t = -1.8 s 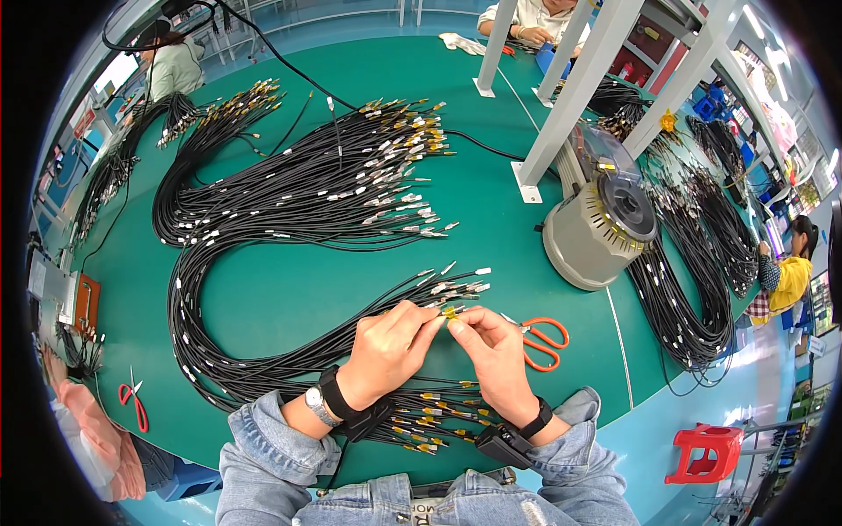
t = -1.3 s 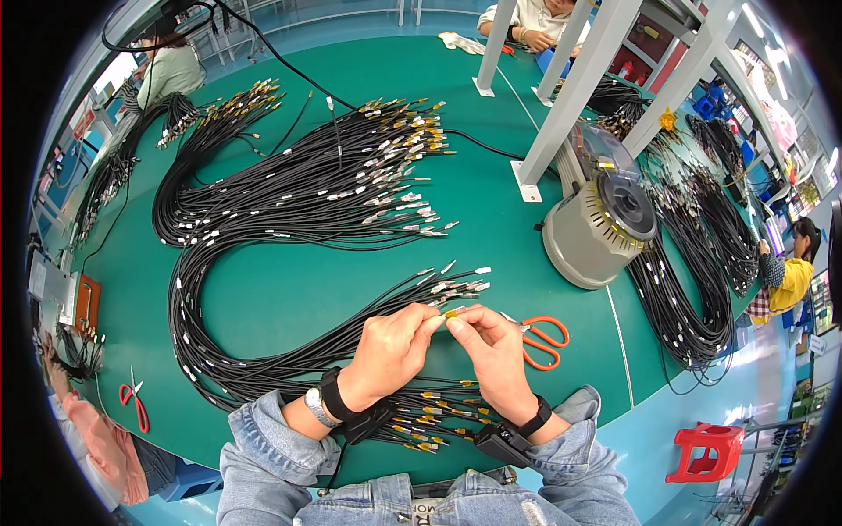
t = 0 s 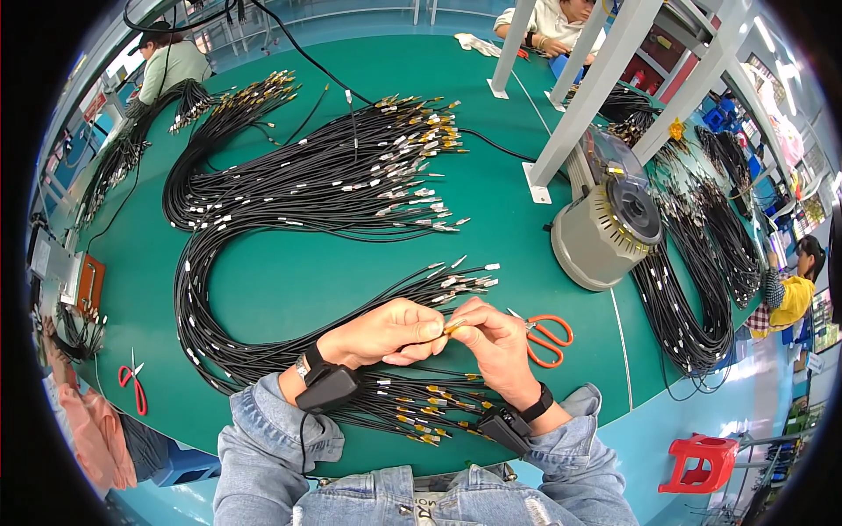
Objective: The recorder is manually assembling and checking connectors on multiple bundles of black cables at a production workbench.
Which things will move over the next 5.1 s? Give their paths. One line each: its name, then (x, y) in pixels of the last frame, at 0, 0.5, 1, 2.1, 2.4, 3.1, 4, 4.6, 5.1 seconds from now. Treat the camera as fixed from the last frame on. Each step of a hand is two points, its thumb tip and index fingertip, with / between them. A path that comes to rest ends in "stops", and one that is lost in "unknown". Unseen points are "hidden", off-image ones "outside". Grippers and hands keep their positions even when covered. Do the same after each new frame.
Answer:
black cable with connector: (441, 331) (446, 320) (457, 355) (455, 348) stops
piece of yellow tape: (449, 330) (455, 321) hidden (468, 349) stops
piece of yellow tape: hidden hidden hidden (508, 287) (502, 289) (482, 307) (467, 312) stops
left hand: (443, 321)/(436, 352) (450, 320)/(452, 334) (463, 355)/(461, 346) (396, 317)/(392, 307) (417, 311)/(410, 305) (458, 311)/(446, 317) (451, 320)/(449, 322) (451, 321)/(469, 311) (455, 319)/(465, 297)
right hand: (455, 333)/(448, 326) (467, 313)/(458, 312) (608, 264)/(600, 258) (517, 291)/(515, 296) (512, 293)/(510, 299) (487, 314)/(486, 315) (475, 318)/(474, 315) stops

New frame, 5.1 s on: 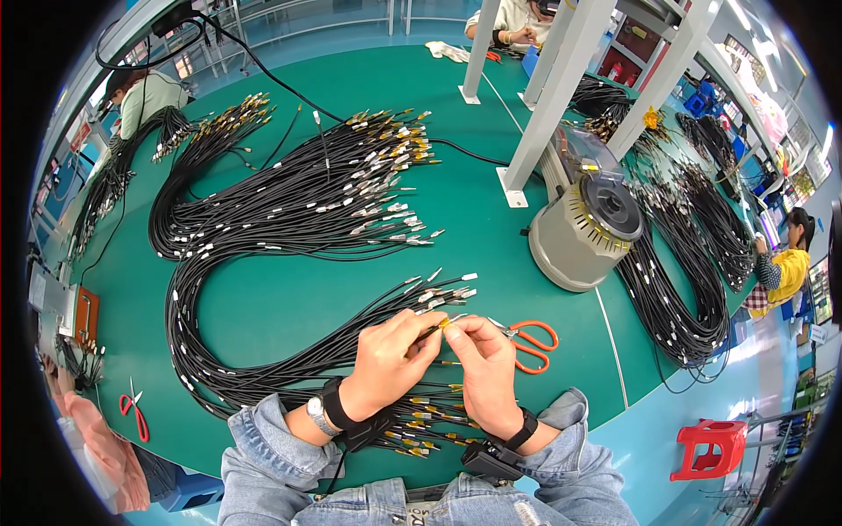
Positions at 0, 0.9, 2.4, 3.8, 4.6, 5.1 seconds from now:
black cable with connector: (435, 327) (435, 322) (438, 323) (436, 360) stops
piece of yellow tape: (445, 322) (441, 319) (447, 320) hidden (446, 362) (446, 362)
piece of yellow tape: hidden hidden hidden hidden (587, 260) (497, 297)
left hand: (432, 333)/(439, 311) (438, 328)/(439, 325) (434, 327)/(430, 327) (450, 365)/(444, 353) (428, 339)/(426, 329) (405, 319)/(401, 318)
right hand: (450, 333)/(449, 331) (443, 334)/(444, 327) (451, 330)/(451, 328) (653, 255)/(643, 254) (603, 262)/(594, 266) (503, 304)/(501, 312)

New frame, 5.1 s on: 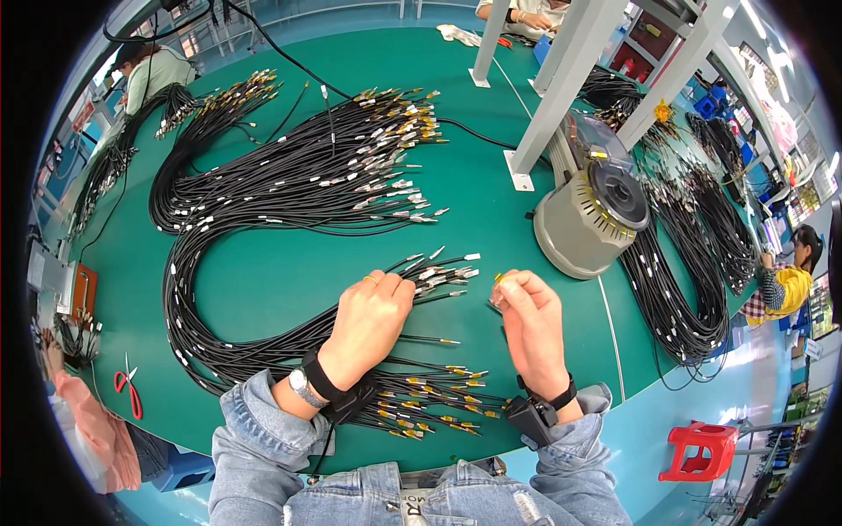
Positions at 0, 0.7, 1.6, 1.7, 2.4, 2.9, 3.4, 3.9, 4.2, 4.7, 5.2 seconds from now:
piece of yellow tape: (500, 277) (445, 308) (441, 309) (441, 308) (441, 308) (442, 311) (437, 308) (437, 308) (434, 314) (438, 306) (438, 313)
left hand: (405, 297)/(401, 295) (424, 315)/(415, 318) (421, 319)/(418, 314) (420, 320)/(417, 315) (420, 320)/(422, 314) (420, 319)/(435, 299) (422, 319)/(432, 299) (430, 319)/(436, 304) (428, 322)/(436, 315) (426, 310)/(426, 309) (424, 315)/(420, 314)
right hand: (506, 285)/(504, 293) (444, 321)/(444, 319) stops

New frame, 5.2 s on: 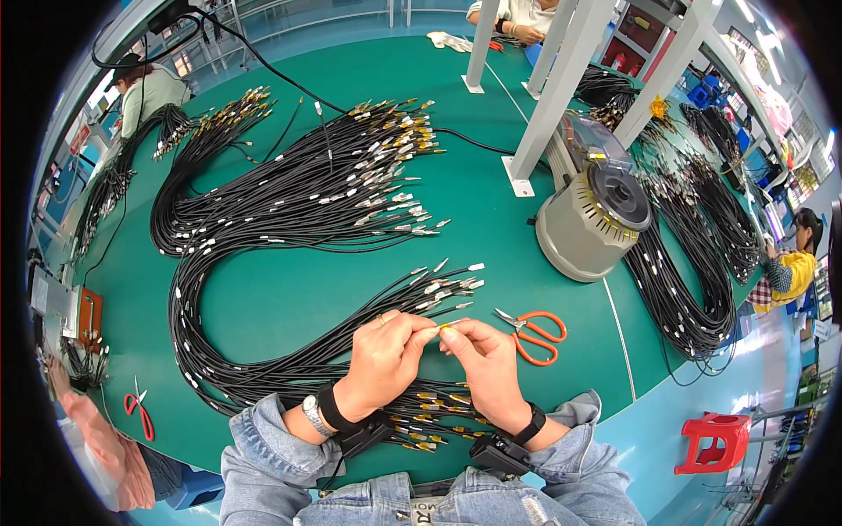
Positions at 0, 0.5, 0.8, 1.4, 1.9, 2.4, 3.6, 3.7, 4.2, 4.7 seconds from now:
piece of yellow tape: hidden hidden hidden hidden hidden hidden (496, 316) (491, 323) (473, 323) (473, 324)
left hand: (431, 329)/(426, 329) (435, 334)/(425, 334) (433, 334)/(426, 334) (431, 328)/(430, 355) (432, 320)/(441, 327) (441, 347)/(440, 334) (443, 337)/(438, 319) (451, 338)/(447, 321) (461, 330)/(462, 327) (460, 332)/(460, 329)
right hand: (445, 336)/(439, 336) (446, 338)/(436, 337) (441, 340)/(435, 341) (446, 340)/(440, 332) (463, 312)/(449, 310) (562, 270)/(550, 267) (496, 326)/(496, 327) (492, 333)/(494, 332) (476, 336)/(475, 333) (474, 335)/(476, 332)

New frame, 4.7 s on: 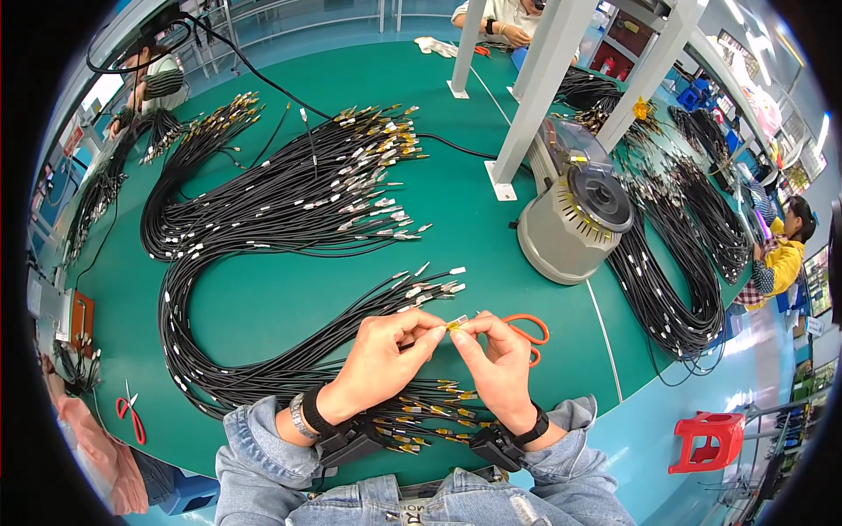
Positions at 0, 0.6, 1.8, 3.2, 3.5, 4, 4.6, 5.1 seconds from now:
black cable with connector: (445, 327) (441, 332) (439, 324) (439, 352) (441, 341) (439, 353) hidden hidden
piece of yellow tape: (453, 326) (451, 327) (450, 328) (446, 349) (449, 338) (447, 351) hidden hidden
left hand: (439, 335)/(441, 331) (439, 343)/(441, 328) (429, 332)/(431, 323) (437, 346)/(436, 374) (439, 343)/(434, 359) (437, 355)/(430, 377) (445, 372)/(438, 361) (389, 311)/(381, 305)
right hand: (454, 337)/(456, 334) (454, 334)/(455, 333) (452, 338)/(451, 334) (446, 349)/(447, 341) (447, 345)/(453, 339) (444, 355)/(451, 349) (613, 258)/(599, 259) (618, 233)/(611, 241)

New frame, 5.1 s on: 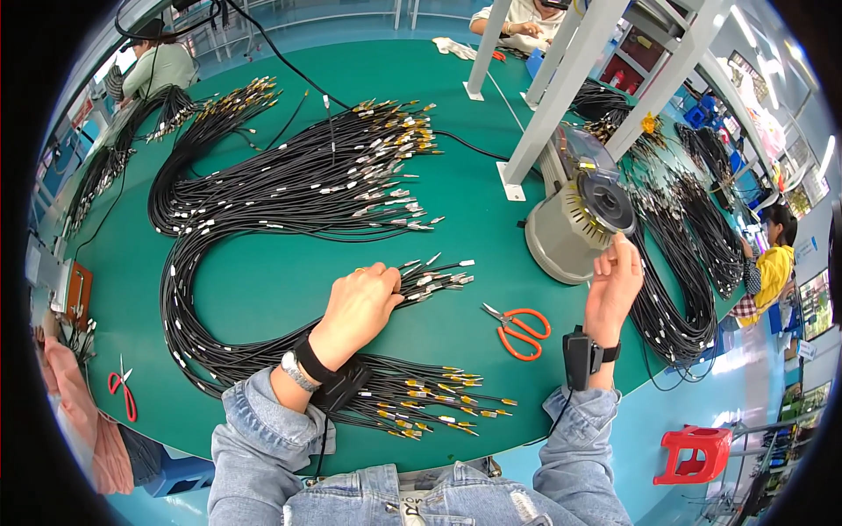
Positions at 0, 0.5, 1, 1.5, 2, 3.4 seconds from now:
black cable with connector: hidden (403, 282) (424, 303) (424, 306) (425, 307) (431, 301)
piece of yellow tape: hidden (489, 283) (437, 307) (432, 304) (433, 304) hidden
left hand: (397, 298)/(390, 291) (403, 291)/(395, 292) (421, 311)/(419, 302) (419, 313)/(418, 304) (422, 313)/(419, 306) (414, 318)/(432, 296)
right hand: (620, 236)/(613, 244) (496, 290)/(493, 296) (436, 316)/(436, 316) (432, 315)/(432, 314) stops

